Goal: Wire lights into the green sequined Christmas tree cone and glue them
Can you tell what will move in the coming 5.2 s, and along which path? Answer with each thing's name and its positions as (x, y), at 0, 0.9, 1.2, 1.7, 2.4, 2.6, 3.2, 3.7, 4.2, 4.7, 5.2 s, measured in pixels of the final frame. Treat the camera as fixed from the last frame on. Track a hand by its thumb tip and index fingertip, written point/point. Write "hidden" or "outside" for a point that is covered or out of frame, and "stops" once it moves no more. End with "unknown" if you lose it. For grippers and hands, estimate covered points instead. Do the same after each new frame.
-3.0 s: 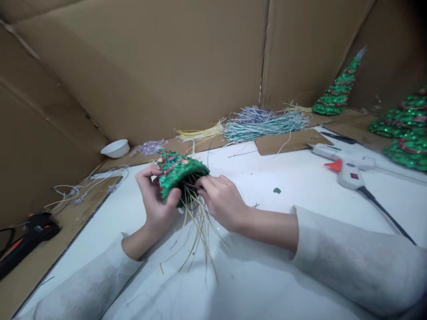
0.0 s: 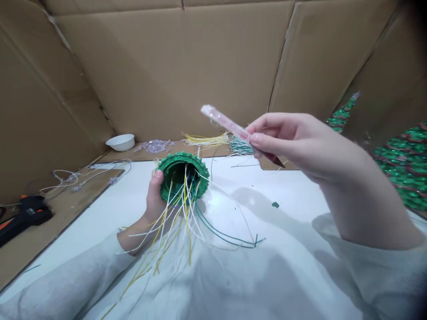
green sequined Christmas tree cone with wires: (183, 176) (199, 193) (199, 195) (203, 195) (208, 195) (208, 194) (208, 194) (210, 194) (211, 193) (213, 190) (222, 199)
slim pointed metal tool with taped reddish handle: (242, 135) (237, 150) (237, 172) (250, 199) (250, 218) (254, 233) (257, 191) (258, 198) (255, 188) (256, 173) (234, 156)
left hand: (162, 168)/(180, 164) (207, 222)/(188, 203) (210, 226)/(194, 210) (212, 229)/(200, 215) (215, 233)/(207, 213) (215, 232)/(207, 213) (217, 229)/(206, 210) (218, 230)/(207, 212) (219, 229)/(208, 209) (227, 221)/(212, 201) (227, 199)/(213, 185)
right hand: (247, 139)/(245, 147) (214, 160)/(223, 153) (213, 189)/(206, 187) (218, 206)/(210, 205) (221, 213)/(214, 218) (219, 220)/(212, 222) (224, 199)/(216, 200) (224, 202)/(215, 204) (221, 198)/(212, 199) (224, 190)/(217, 191) (223, 179)/(218, 180)

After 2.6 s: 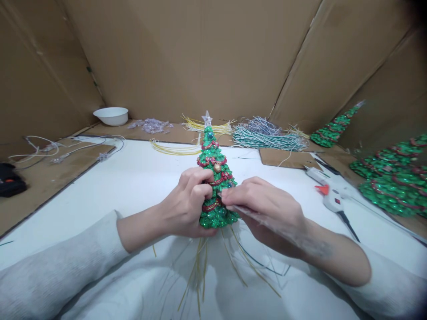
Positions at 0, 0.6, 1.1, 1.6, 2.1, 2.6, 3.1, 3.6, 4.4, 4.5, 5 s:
green sequined Christmas tree cone with wires: (215, 181) (215, 182) (218, 181) (218, 181) (221, 178) (229, 188) (225, 192) (221, 195) (223, 197) stops
slim pointed metal tool with taped reddish handle: (270, 224) (278, 182) (278, 190) (272, 179) (272, 164) (246, 146) (236, 136) (220, 133) (219, 140) stops
left hand: (218, 220)/(215, 200) (220, 217)/(214, 198) (221, 218)/(216, 199) (222, 218)/(217, 197) (231, 211)/(221, 189) (233, 188)/(222, 172) (206, 203)/(226, 171) (206, 192)/(211, 172) (207, 186)/(213, 181) (206, 187)/(213, 182) (210, 186)/(216, 184)
right hand: (232, 209)/(223, 210) (238, 188)/(230, 188) (237, 191)/(230, 191) (232, 186)/(223, 187) (235, 178)/(227, 179) (230, 168)/(225, 168) (225, 165)/(221, 166) (220, 164)/(217, 166) (219, 167)/(217, 170) stops

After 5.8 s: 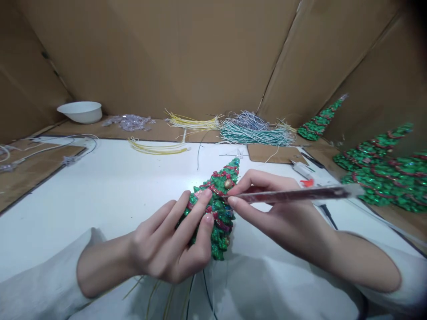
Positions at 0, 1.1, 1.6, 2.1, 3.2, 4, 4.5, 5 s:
green sequined Christmas tree cone with wires: (217, 204) (218, 213) (221, 213) (221, 211) (221, 212) (220, 215) (219, 215) (218, 218)
slim pointed metal tool with taped reddish handle: (290, 196) (339, 278) (307, 209) (305, 201) (295, 190) (287, 180) (288, 180) (279, 171)
left hand: (206, 229)/(207, 225) (221, 248)/(219, 260) (217, 241)/(216, 252) (218, 234)/(219, 239) (216, 231)/(219, 233) (222, 230)/(221, 234) (220, 232)/(220, 234) (215, 230)/(216, 236)
right hand: (232, 198)/(236, 205) (241, 234)/(240, 253) (239, 217)/(245, 229) (239, 209)/(243, 218) (239, 204)/(240, 211) (238, 203)/(238, 210) (238, 204)/(237, 212) (232, 204)/(238, 215)

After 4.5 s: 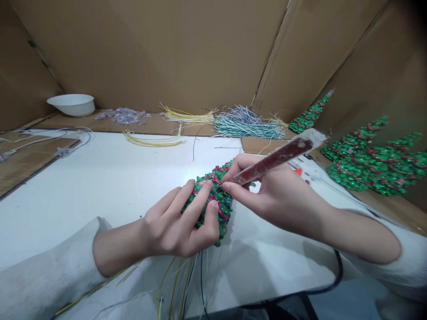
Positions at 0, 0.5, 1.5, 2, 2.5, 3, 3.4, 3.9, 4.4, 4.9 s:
green sequined Christmas tree cone with wires: (213, 196) (212, 199) (212, 197) (215, 190) (209, 180) (221, 163) (230, 165) (242, 165) (244, 131) (243, 127)
slim pointed metal tool with taped reddish handle: (274, 160) (266, 150) (224, 136) (273, 147) (254, 152) hidden hidden hidden (310, 88) (287, 91)
left hand: (215, 210)/(214, 211) (210, 209)/(211, 213) (204, 194)/(208, 197) (202, 195)/(205, 194) (190, 180)/(188, 166) (218, 156)/(200, 147) (239, 170)/(220, 149) (244, 184)/(225, 159) (200, 161)/(192, 136) (178, 154)/(175, 154)
right hand: (230, 184)/(229, 190) (225, 183)/(230, 191) (216, 173)/(213, 180) (248, 145)/(241, 151) (225, 142)/(224, 159) (241, 136)/(245, 143) (244, 137)/(254, 142) (250, 127)/(257, 136) (277, 75)/(286, 91) (259, 69)/(277, 74)

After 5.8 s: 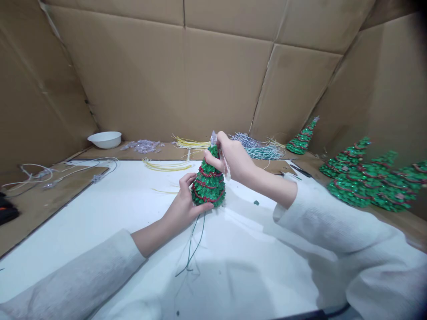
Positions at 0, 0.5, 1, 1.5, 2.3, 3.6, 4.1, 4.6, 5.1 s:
green sequined Christmas tree cone with wires: (209, 180) (212, 177) (212, 177) (212, 176) (208, 174) stops
slim pointed metal tool with taped reddish handle: (225, 164) (233, 165) (233, 165) (263, 190) (245, 203) (244, 203) (244, 203) (245, 200) (247, 170)
left hand: (212, 204)/(196, 176) (207, 201)/(207, 184) (208, 200)/(210, 182) (207, 198)/(208, 181) (188, 194)/(187, 203) (213, 195)/(203, 170) stops
right hand: (204, 151)/(215, 149) (210, 154)/(222, 152) (208, 156)/(221, 153) (247, 178)/(237, 187) (228, 205)/(218, 194) (224, 193)/(213, 186) (224, 193)/(213, 189) (222, 190)/(212, 187) (219, 180)/(214, 181)

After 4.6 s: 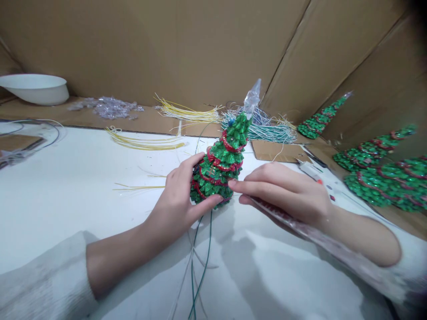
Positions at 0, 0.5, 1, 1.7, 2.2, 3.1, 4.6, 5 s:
green sequined Christmas tree cone with wires: (221, 164) (220, 164) (220, 163) (220, 161) (219, 163) (221, 162) (219, 168) (215, 174)
slim pointed metal tool with taped reddish handle: (312, 236) (322, 172) (332, 175) (308, 219) (306, 175) (308, 231) (318, 130) (266, 168)
left hand: (220, 196)/(207, 155) (220, 196)/(207, 156) (219, 193)/(206, 156) (220, 193)/(204, 155) (220, 192)/(205, 156) (221, 192)/(206, 156) (218, 194)/(204, 156) (165, 141)/(165, 141)
right hand: (247, 199)/(229, 193) (245, 182)/(234, 183) (260, 185)/(246, 183) (250, 191)/(232, 187) (238, 182)/(230, 182) (243, 196)/(232, 191) (303, 154)/(309, 166) (269, 167)/(278, 175)

